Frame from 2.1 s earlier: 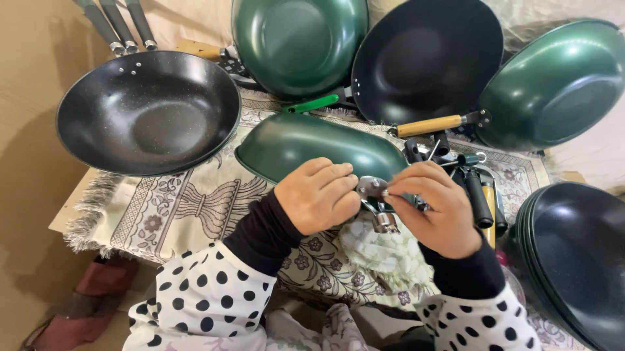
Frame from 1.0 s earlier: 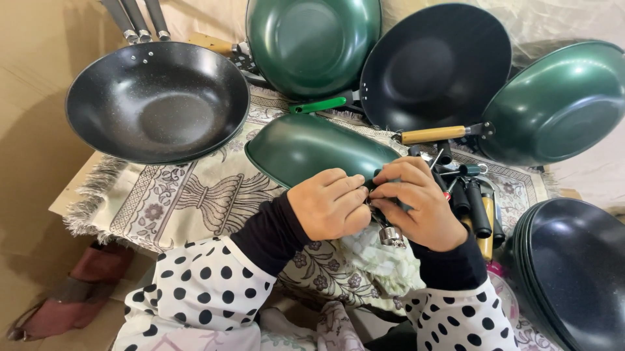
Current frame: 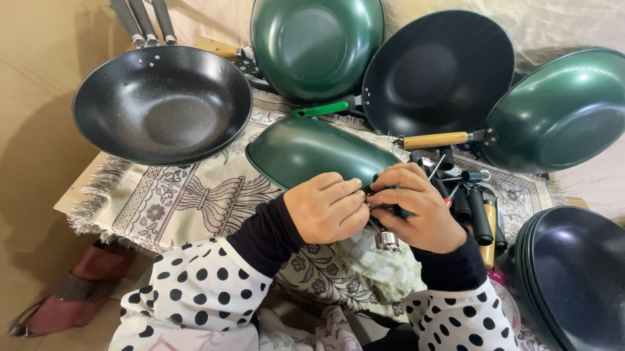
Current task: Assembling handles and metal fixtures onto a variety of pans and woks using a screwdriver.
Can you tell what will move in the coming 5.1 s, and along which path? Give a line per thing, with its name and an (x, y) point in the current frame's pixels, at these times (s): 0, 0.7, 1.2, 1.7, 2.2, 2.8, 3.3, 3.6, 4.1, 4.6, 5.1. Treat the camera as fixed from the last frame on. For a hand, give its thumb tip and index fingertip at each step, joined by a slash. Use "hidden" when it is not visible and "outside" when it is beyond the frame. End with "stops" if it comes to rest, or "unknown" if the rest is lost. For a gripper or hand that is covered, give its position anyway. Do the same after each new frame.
left hand: (371, 217)/(364, 207) (365, 211)/(360, 211) (365, 211)/(360, 211) (364, 210)/(357, 211) (364, 209)/(356, 213) (363, 206)/(354, 212) (363, 203)/(354, 211) (364, 205)/(354, 213) (366, 207)/(355, 213) (372, 200)/(361, 206) (372, 203)/(361, 205)

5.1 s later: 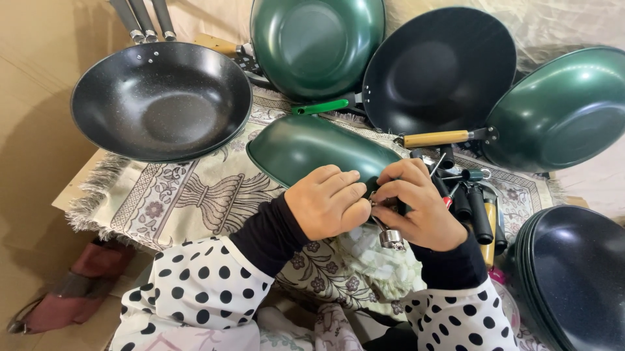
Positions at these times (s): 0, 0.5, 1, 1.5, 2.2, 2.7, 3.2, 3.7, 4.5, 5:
green wok with black speckled interior and metal handle bracket: (326, 156) (325, 157) (324, 157) (324, 155) (323, 154) (322, 155) (324, 156) (328, 161) (315, 149) (320, 165)
left hand: (371, 201)/(360, 204) (372, 203)/(359, 205) (376, 199)/(365, 203) (375, 203)/(362, 205) (373, 200)/(360, 202) (371, 200)/(361, 204) (371, 201)/(360, 205) (341, 213)/(367, 187) (300, 172)/(323, 155) (228, 155)/(249, 136)
right hand: (373, 206)/(372, 199) (376, 203)/(370, 198) (378, 202)/(373, 198) (380, 203)/(373, 203) (377, 204)/(374, 200) (378, 207)/(376, 204) (376, 207)/(374, 203) (426, 168)/(412, 159) (391, 168)/(394, 162) (416, 155)/(426, 147)

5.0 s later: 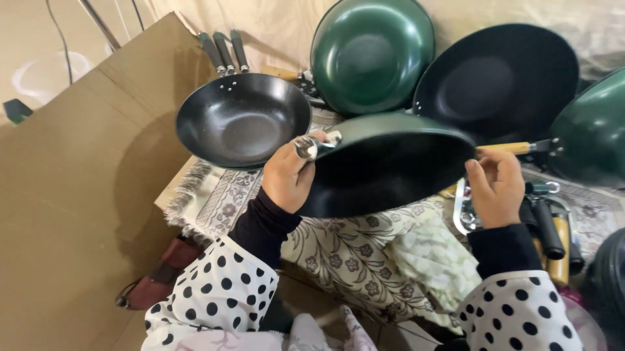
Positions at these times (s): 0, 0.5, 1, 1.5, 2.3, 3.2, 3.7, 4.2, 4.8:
green wok with black speckled interior and metal handle bracket: (383, 166) (375, 195) (364, 220) (363, 226) (368, 221) (368, 221) (368, 221) (368, 221) (377, 232)
screwdriver with American flag handle: (506, 212) (506, 212) (506, 212) (506, 212) (508, 217) (505, 219) (518, 224) (525, 219) (399, 188)
left hand: (305, 157)/(324, 140) (293, 171)/(295, 153) (294, 190)/(293, 183) (292, 209)/(289, 199) (408, 255)/(417, 237) (456, 260)/(463, 241) (488, 253)/(465, 240) (450, 243)/(452, 229) (308, 200)/(310, 182)
right hand: (473, 162)/(484, 154) (455, 195)/(463, 189) (437, 202)/(445, 198) (438, 217)/(438, 198) (474, 237)/(479, 231) (476, 238)/(480, 236) (482, 243)/(489, 240) (527, 229)/(518, 218) (424, 220)/(433, 209)

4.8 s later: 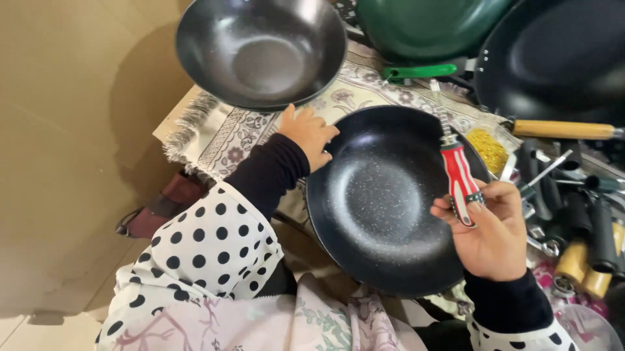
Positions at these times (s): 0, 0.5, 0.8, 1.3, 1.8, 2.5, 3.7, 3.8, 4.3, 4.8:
screwdriver with American flag handle: (454, 166) (418, 167) (418, 147) (390, 165) (384, 166) stops
left hand: (329, 154)/(335, 134) (331, 150)/(333, 126) (329, 153)/(334, 137) (329, 149)/(333, 138) (327, 147)/(331, 141) stops
right hand: (469, 206)/(486, 195) (424, 201)/(436, 181) (427, 175)/(441, 150) (400, 185)/(404, 163) (394, 185)/(398, 164) (393, 187)/(398, 168) (393, 185)/(400, 167) (394, 182)/(401, 166) (397, 192)/(402, 176) (399, 184)/(406, 164)

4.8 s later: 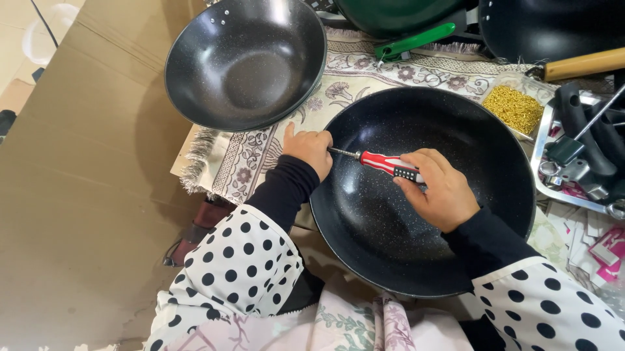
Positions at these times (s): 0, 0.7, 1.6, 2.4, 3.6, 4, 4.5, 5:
screwdriver with American flag handle: (377, 162) (377, 163) (376, 164) (395, 160) (376, 177) (374, 172) stops
left hand: (325, 151)/(327, 146) (325, 152)/(328, 148) (325, 151)/(327, 148) (323, 154)/(327, 144) (323, 164)/(326, 159) stops
right hand: (400, 177)/(403, 155) (395, 178)/(406, 153) (397, 183)/(399, 159) (418, 183)/(419, 155) (402, 197)/(399, 173) (398, 187)/(394, 166) (407, 197)/(403, 171) (399, 185)/(403, 162)

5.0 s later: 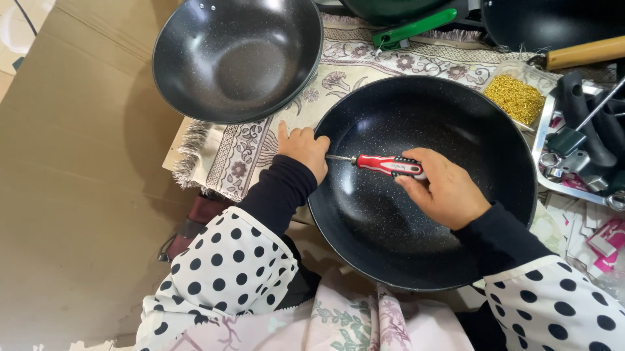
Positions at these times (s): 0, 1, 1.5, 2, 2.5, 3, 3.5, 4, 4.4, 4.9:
left hand: (319, 154)/(320, 152) (319, 154)/(324, 146) (319, 155)/(323, 149) (320, 159)/(321, 152) (319, 158)/(320, 151) (322, 163)/(320, 150) (315, 172)/(313, 149) stops
right hand: (401, 177)/(405, 153) (403, 173)/(415, 153) (407, 185)/(411, 158) (405, 177)/(412, 152) (400, 174)/(415, 163) (390, 180)/(400, 164) (402, 171)/(406, 152) (402, 172)/(404, 156) (400, 172)/(403, 157) (404, 188)/(410, 163)

